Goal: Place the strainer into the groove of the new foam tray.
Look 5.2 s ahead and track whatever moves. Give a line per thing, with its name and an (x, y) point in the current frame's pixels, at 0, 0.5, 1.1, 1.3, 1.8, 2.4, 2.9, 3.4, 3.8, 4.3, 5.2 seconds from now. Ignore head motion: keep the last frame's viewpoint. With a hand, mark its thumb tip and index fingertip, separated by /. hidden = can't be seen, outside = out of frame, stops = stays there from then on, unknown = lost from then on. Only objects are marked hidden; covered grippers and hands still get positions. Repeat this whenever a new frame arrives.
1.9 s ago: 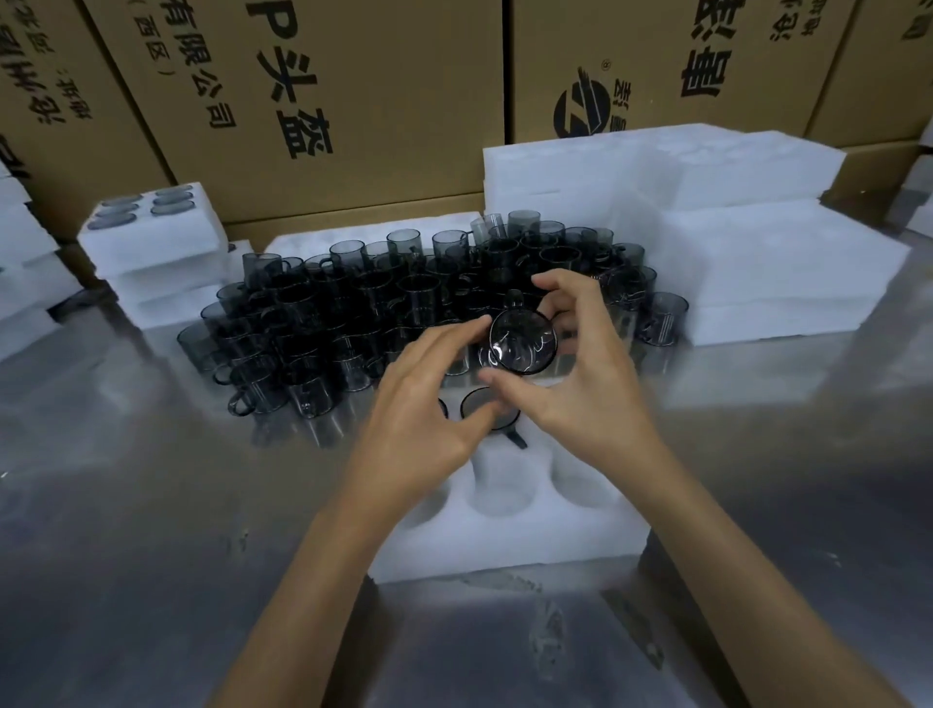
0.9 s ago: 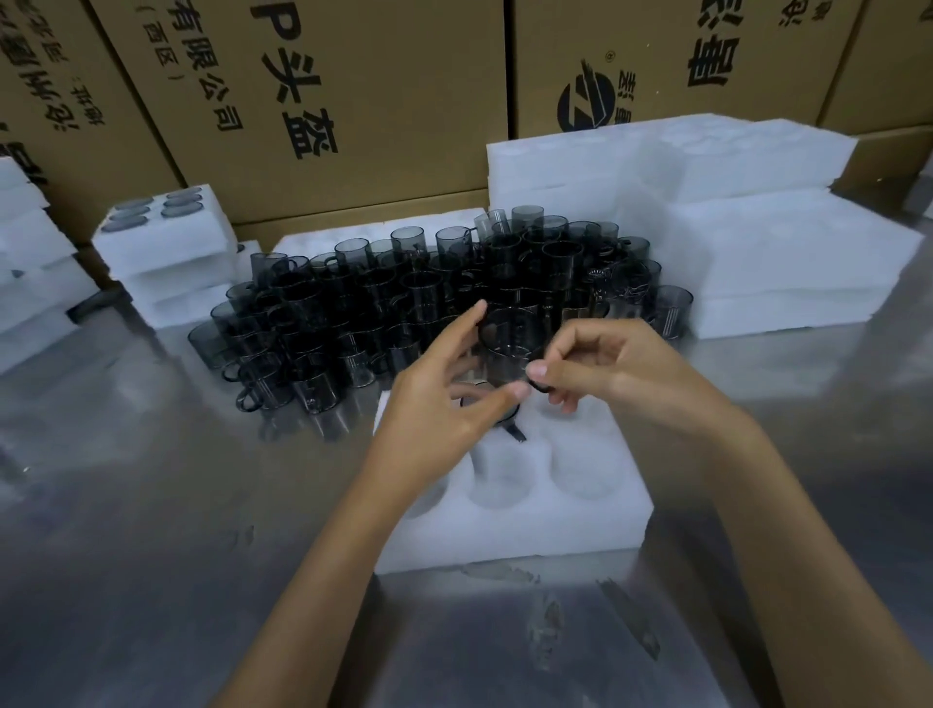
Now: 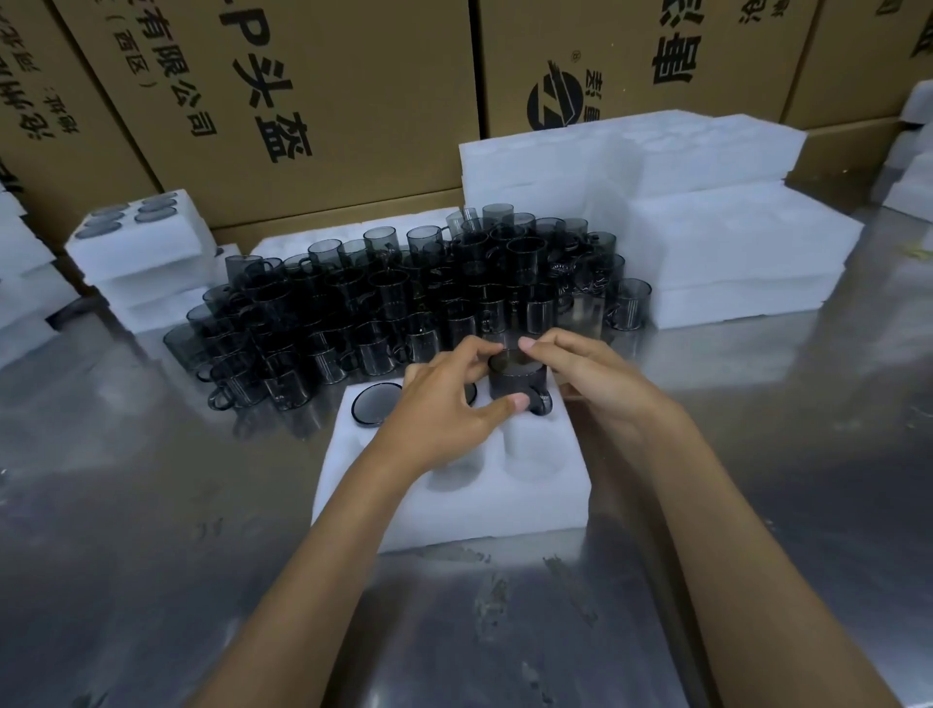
smoky glass strainer cup: hidden hidden hidden hidden (364, 287) (394, 315) (355, 386) (343, 417) (348, 429) (361, 447) (368, 446)
left hand: (525, 388)/(505, 350) (517, 388)/(502, 366) (508, 379)/(501, 355) (503, 358)/(504, 337) (377, 295)/(374, 282) (373, 336)/(381, 299) (347, 369)/(369, 347) (350, 389)/(360, 375) (363, 406)/(362, 374) (378, 419)/(361, 374) (367, 360)/(376, 347)
right hand: (518, 342)/(527, 368) (524, 369)/(518, 366) (519, 359)/(503, 353) (525, 345)/(512, 339) (544, 329)/(531, 331) (481, 348)/(481, 280) (339, 440)/(372, 367) (346, 454)/(353, 395) (347, 467)/(358, 415) (375, 435)/(369, 404) (429, 371)/(403, 373)

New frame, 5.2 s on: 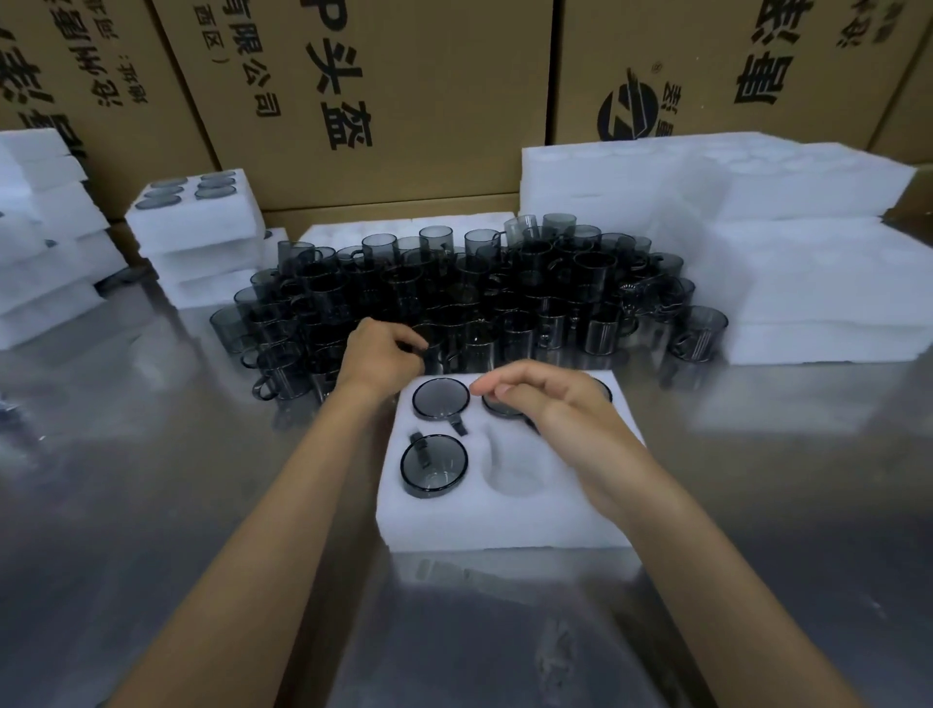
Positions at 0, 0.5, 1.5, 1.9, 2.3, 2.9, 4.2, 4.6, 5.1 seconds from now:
smoky glass strainer cup: (432, 347) (456, 312) (518, 354) (527, 392) (516, 430) (516, 450) (519, 461) stops
left hand: (419, 364)/(429, 352) (452, 327)/(457, 317) (499, 393)/(494, 307) (508, 409)/(507, 352) (487, 407)/(502, 383) (487, 424)/(487, 360) (497, 449)/(479, 373) (500, 453)/(483, 370) (425, 368)/(428, 343)
right hand: (498, 387)/(472, 388) (518, 377)/(493, 356) (497, 394)/(530, 329) (508, 398)/(532, 362) (502, 470)/(513, 392) (514, 423)/(523, 415) (527, 438)/(531, 436) (526, 442)/(532, 433) (556, 370)/(559, 377)

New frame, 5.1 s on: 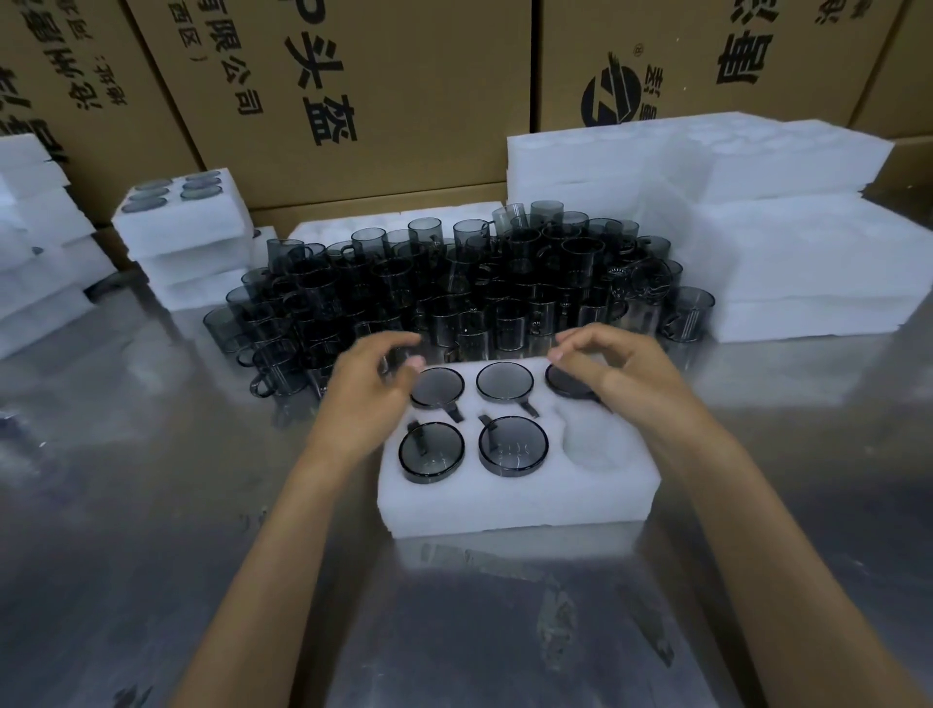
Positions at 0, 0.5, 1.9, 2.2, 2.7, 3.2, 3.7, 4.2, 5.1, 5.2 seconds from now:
white foam tray: (515, 445) (515, 445) (515, 445) (515, 445) (515, 445) (515, 445) (515, 445) (511, 444) (209, 155) (172, 159)
smoky glass strainer cup: (571, 380) (571, 380) (571, 380) (571, 380) (571, 380) (571, 380) (571, 380) (575, 378) (196, 98) (150, 111)
smoky glass strainer cup: (432, 451) (432, 451) (432, 451) (432, 451) (432, 451) (432, 451) (432, 451) (437, 456) (201, 145) (171, 139)
smoky glass strainer cup: (513, 445) (513, 445) (513, 445) (513, 445) (513, 445) (513, 445) (513, 445) (512, 446) (229, 114) (190, 116)
smoky glass strainer cup: (327, 375) (332, 375) (606, 383) (633, 422) (623, 433) (618, 448) (613, 450) (606, 446) (253, 88) (207, 97)
left hand: (418, 358)/(421, 334) (347, 370)/(340, 368) (550, 397)/(553, 331) (597, 449)/(588, 371) (590, 461)/(577, 392) (593, 447)/(580, 411) (585, 441)/(577, 404) (426, 385)/(408, 401) (165, 140)/(153, 185) (136, 139)/(119, 202)
right hand: (546, 355)/(550, 362) (584, 333)/(574, 358) (567, 395)/(598, 350) (585, 438)/(615, 387) (603, 402)/(602, 404) (607, 418)/(599, 399) (604, 412)/(604, 385) (626, 398)/(607, 397) (560, 374)/(544, 374) (557, 370)/(540, 373)

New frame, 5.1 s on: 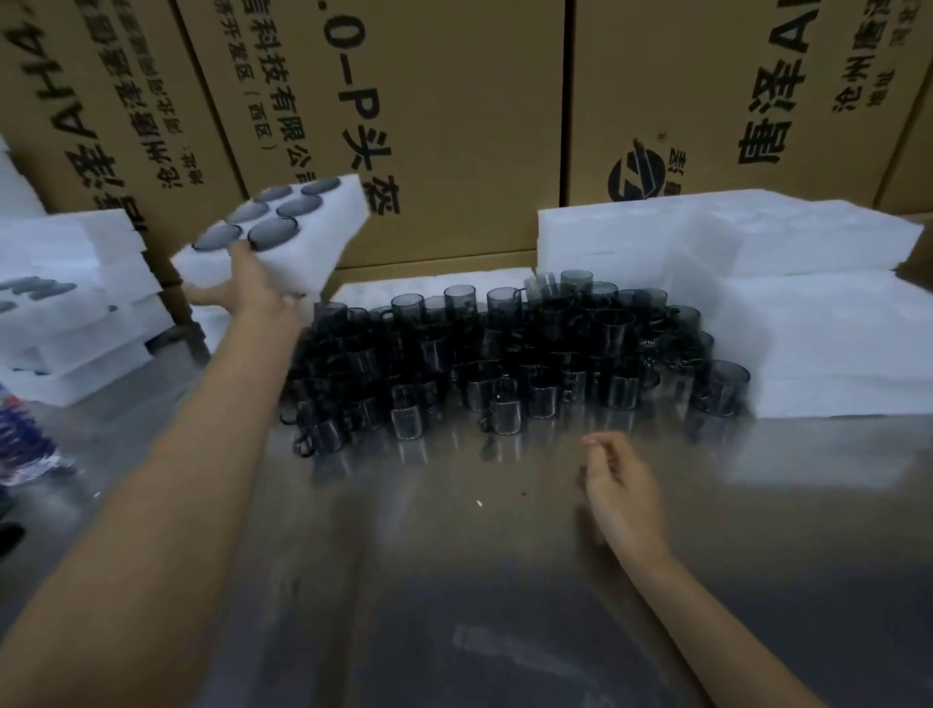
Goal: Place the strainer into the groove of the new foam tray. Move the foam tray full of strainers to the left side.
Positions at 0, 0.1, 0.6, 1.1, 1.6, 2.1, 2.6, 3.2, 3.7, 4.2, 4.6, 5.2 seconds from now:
white foam tray: (277, 238) (243, 239) (244, 248) (240, 242) (230, 242) stops
white foam tray: (838, 324) (838, 324) (838, 324) (838, 324) (838, 324) (838, 324) (838, 324) (838, 324) (838, 324) (792, 321) (747, 511) (610, 538)
smoky glass strainer cup: (273, 194) (231, 203) (241, 214) (239, 210) (211, 215) (219, 219) (219, 219) hidden hidden hidden hidden hidden
smoky glass strainer cup: (273, 232) (246, 225) (255, 237) (257, 228) stops
smoky glass strainer cup: (299, 206) (264, 206) (270, 221) (271, 216) (250, 214) (262, 216) (262, 216) hidden hidden hidden hidden hidden
smoky glass strainer cup: (321, 185) (280, 189) (284, 210) (281, 208) (251, 207) (262, 211) (262, 211) hidden hidden hidden hidden hidden
smoky glass strainer cup: hidden hidden hidden hidden hidden hidden hidden hidden hidden hidden (643, 406) (611, 406)
left hand: (242, 227)/(225, 261) (217, 224)/(194, 274) (263, 253)/(234, 267) (281, 226)/(260, 236) (267, 261)/(261, 271) (443, 313)/(444, 307) (480, 367)/(493, 333) (572, 434)/(637, 404) (577, 447)/(613, 418) (596, 428)/(604, 395) (504, 443)/(521, 405) (517, 477)/(514, 451)
right hand: (593, 446)/(577, 445) (589, 442)/(573, 443) (584, 443)/(569, 458) (584, 446)/(566, 449) (583, 444)/(567, 452) (584, 448)/(572, 465) (592, 446)/(575, 460) (665, 430)/(648, 420) (756, 370)/(783, 319) (739, 403)/(734, 363) (626, 572)/(634, 538) (590, 417)/(586, 393)

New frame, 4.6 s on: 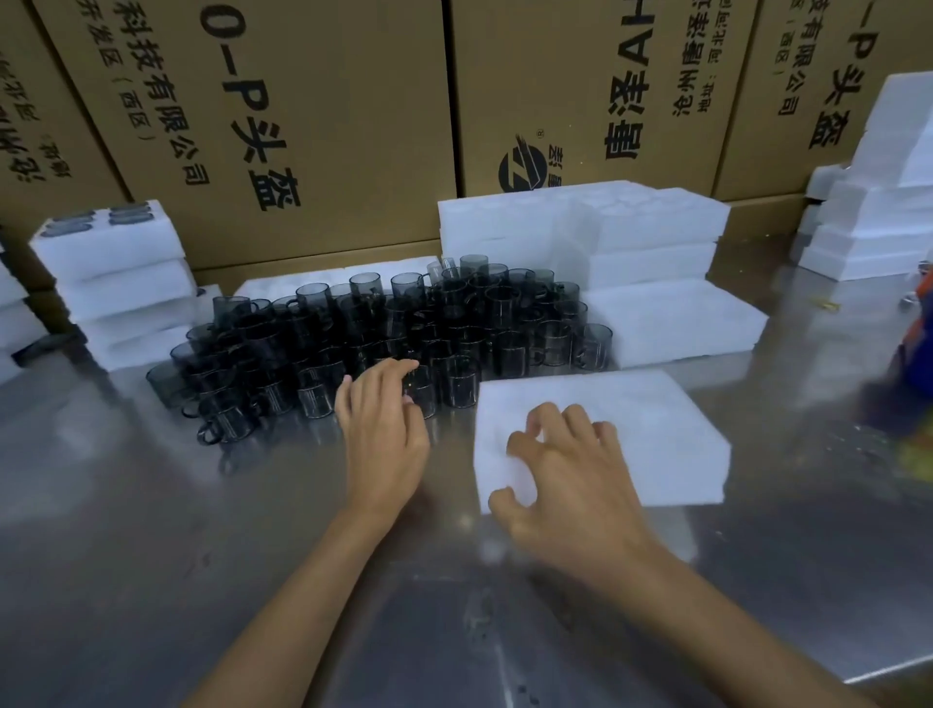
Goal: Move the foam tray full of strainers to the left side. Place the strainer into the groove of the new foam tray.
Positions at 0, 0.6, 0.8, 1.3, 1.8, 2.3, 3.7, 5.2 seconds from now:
white foam tray: (601, 435) (491, 474) (465, 469) (426, 448) stops
smoky glass strainer cup: (509, 355) (494, 364) (471, 374) (423, 346) (417, 363) (373, 371) (378, 419) (393, 433)
left hand: (402, 403)/(415, 369) (414, 431)/(413, 411) (389, 424)/(395, 414) (352, 393)/(349, 375) (379, 399)/(388, 393) (395, 405)/(363, 345) (362, 404)/(368, 397) (367, 414)/(374, 409)
right hand: (499, 489)/(511, 466) (478, 375)/(476, 357) (452, 397)/(452, 393) (428, 374)/(438, 365) (415, 402)/(429, 313) (400, 395)/(391, 340) (393, 403)/(392, 397) (428, 369)/(413, 364)

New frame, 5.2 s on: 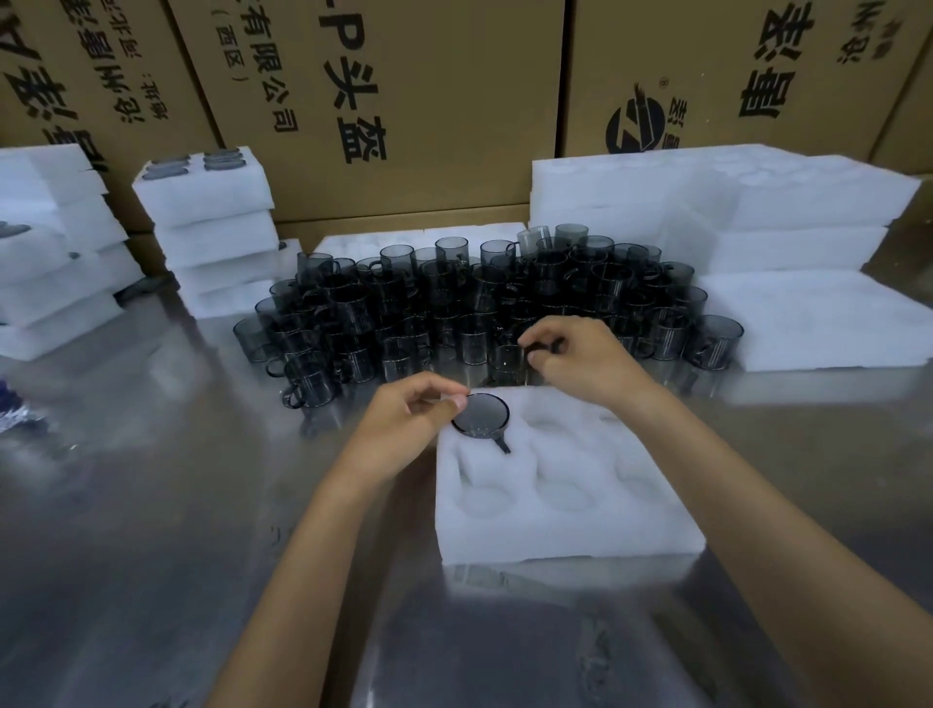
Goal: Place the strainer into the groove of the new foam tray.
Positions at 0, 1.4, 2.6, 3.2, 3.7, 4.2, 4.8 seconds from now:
smoky glass strainer cup: (545, 355) (534, 338) (559, 406) (558, 417) (555, 418) stops
smoky glass strainer cup: hidden hidden (544, 348) (544, 348) (544, 348) (538, 350) (518, 337)
left hand: (461, 397)/(470, 394) (540, 378)/(505, 314) (557, 421)/(538, 359) (556, 425)/(543, 379) (554, 424)/(541, 394) (504, 405)/(525, 388) (512, 377)/(487, 292)
right hand: (530, 354)/(514, 346) (551, 377)/(558, 307) (581, 393)/(555, 364) (577, 406)/(552, 382) (585, 390)/(567, 368) (530, 366)/(534, 356) (544, 373)/(527, 335)

